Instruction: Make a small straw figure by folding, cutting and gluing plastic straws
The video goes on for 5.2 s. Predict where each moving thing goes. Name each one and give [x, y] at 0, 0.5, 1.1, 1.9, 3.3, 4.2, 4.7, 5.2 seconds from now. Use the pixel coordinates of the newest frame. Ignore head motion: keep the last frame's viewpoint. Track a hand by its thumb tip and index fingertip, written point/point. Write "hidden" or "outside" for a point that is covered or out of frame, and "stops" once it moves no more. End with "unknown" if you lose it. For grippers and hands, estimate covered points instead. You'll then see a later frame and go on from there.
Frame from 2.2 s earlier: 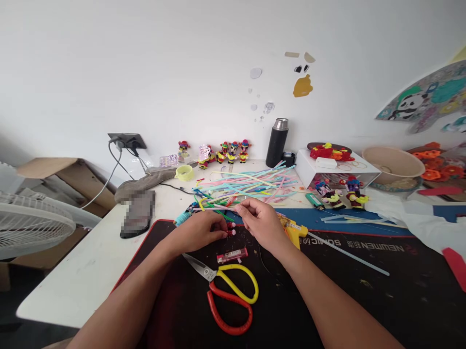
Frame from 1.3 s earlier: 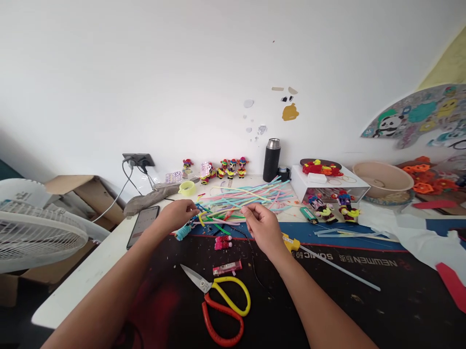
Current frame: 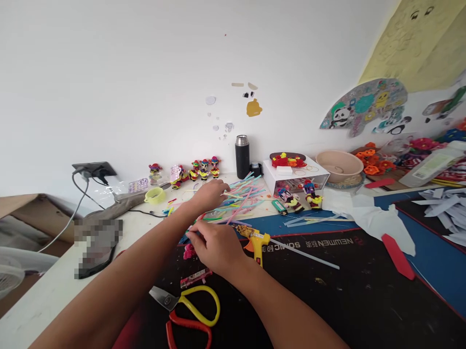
long pale yellow straw: hidden [234, 184] [135, 203] [192, 261] [210, 287] [209, 285] [228, 268] [213, 282]
pink folded straw piece with bead: [189, 248] [189, 248] [189, 248] [189, 248] [189, 248] [178, 233] [130, 200] [177, 217]
left hand: [225, 195]/[229, 192] [225, 177]/[226, 181] [123, 187]/[122, 197] [156, 207]/[154, 214] [178, 220]/[183, 223] [188, 233]/[189, 234] [137, 201]/[136, 203] [179, 217]/[181, 216]
right hand: [188, 233]/[191, 236] [185, 239]/[189, 241] [194, 222]/[194, 227] [182, 242]/[183, 248] [190, 222]/[195, 236] [193, 218]/[199, 231] [215, 199]/[220, 217] [189, 229]/[198, 246]

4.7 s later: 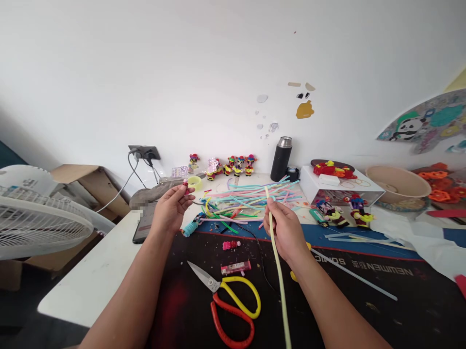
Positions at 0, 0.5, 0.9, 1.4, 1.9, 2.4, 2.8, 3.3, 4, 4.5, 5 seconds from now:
long pale yellow straw: [278, 267] [261, 276] [258, 277] [257, 276] [256, 280] [255, 282] [247, 286] [244, 292] [244, 292] [240, 279] [236, 275]
yellow hot glue gun: [306, 248] [306, 248] [306, 248] [306, 248] [306, 248] [306, 248] [293, 251] [290, 248] [282, 245] [247, 208] [252, 211]
pink folded straw piece with bead: [185, 184] [226, 207] [226, 218] [228, 234] [223, 234] stops
left hand: [190, 185]/[188, 187] [229, 207]/[227, 207] [231, 217]/[230, 218] [227, 235]/[228, 237] [234, 226]/[237, 228] [231, 220]/[228, 223] [229, 221]/[225, 225] [230, 224]/[225, 228] [230, 223]/[225, 228] [227, 213]/[222, 218] [230, 211]/[222, 213]
right hand: [268, 197]/[267, 215] [238, 221]/[243, 238] [235, 225]/[240, 241] [236, 225]/[240, 240] [233, 225]/[236, 241] [236, 235]/[239, 247] [298, 250]/[302, 262] [286, 251]/[302, 265] [283, 239]/[276, 249] [247, 200]/[237, 211] [246, 207]/[242, 218]

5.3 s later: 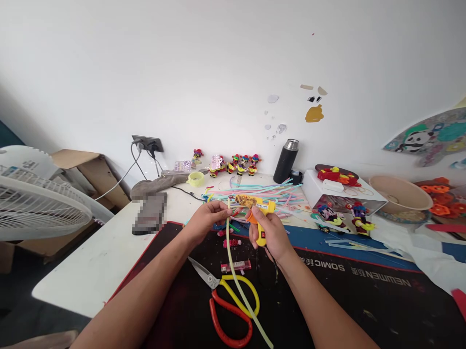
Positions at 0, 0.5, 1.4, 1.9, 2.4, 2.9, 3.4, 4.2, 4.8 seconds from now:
long pale yellow straw: [235, 278] [229, 273] [229, 272] [227, 268] [199, 251] [201, 252] [203, 252] [200, 235] [203, 232]
yellow hot glue gun: [259, 212] [259, 211] [250, 215] [255, 214] stops
left hand: [236, 213]/[229, 215] [227, 204]/[222, 209] [227, 203]/[227, 203] [223, 199]/[218, 204] [197, 185]/[198, 186] [213, 194]/[204, 196] [215, 195]/[201, 202] [187, 183]/[184, 191] [187, 187]/[185, 189]

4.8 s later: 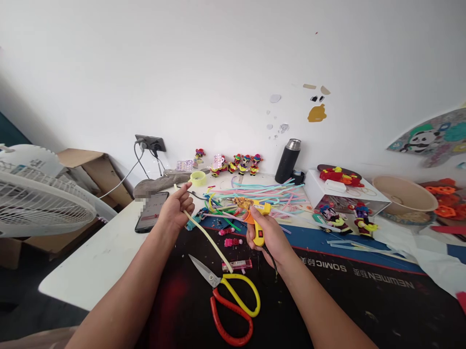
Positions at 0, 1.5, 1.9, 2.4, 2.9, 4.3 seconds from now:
long pale yellow straw: [204, 231] [216, 269] stops
left hand: [188, 186]/[187, 188] [232, 204]/[231, 211] [232, 205]/[232, 215] [232, 206]/[228, 220] stops
right hand: [249, 207]/[245, 219] [248, 207]/[244, 223] [248, 207]/[245, 225] [248, 207]/[246, 226] stops

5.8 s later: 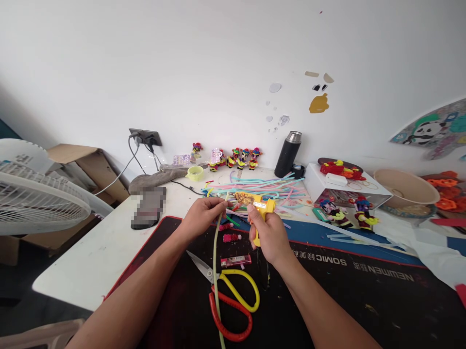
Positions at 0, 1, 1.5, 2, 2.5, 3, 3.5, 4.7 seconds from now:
right hand: [248, 203]/[248, 226] [249, 202]/[250, 227] [247, 203]/[249, 227] [245, 204]/[248, 227] [246, 204]/[248, 228] [244, 205]/[248, 230] [245, 205]/[248, 229] [259, 206]/[255, 224]

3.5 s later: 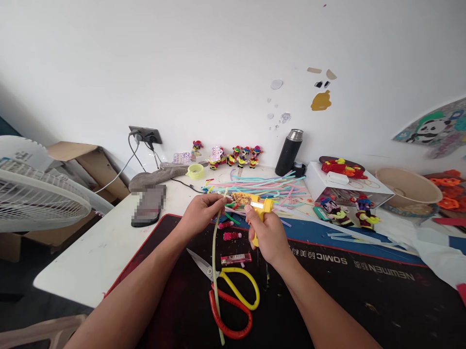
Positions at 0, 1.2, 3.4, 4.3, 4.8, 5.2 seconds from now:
long pale yellow straw: [214, 268] [212, 262] [225, 269] [257, 254] [253, 264] [251, 268]
yellow hot glue gun: [256, 208] [267, 210] [301, 242] stops
pink folded straw piece with bead: [232, 236] [232, 236] [232, 236] [232, 236] [234, 237] [235, 218]
right hand: [245, 203]/[248, 227] [259, 205]/[255, 222] [220, 211]/[220, 220] [251, 198]/[247, 208] [243, 202]/[240, 212] [240, 205]/[238, 215]

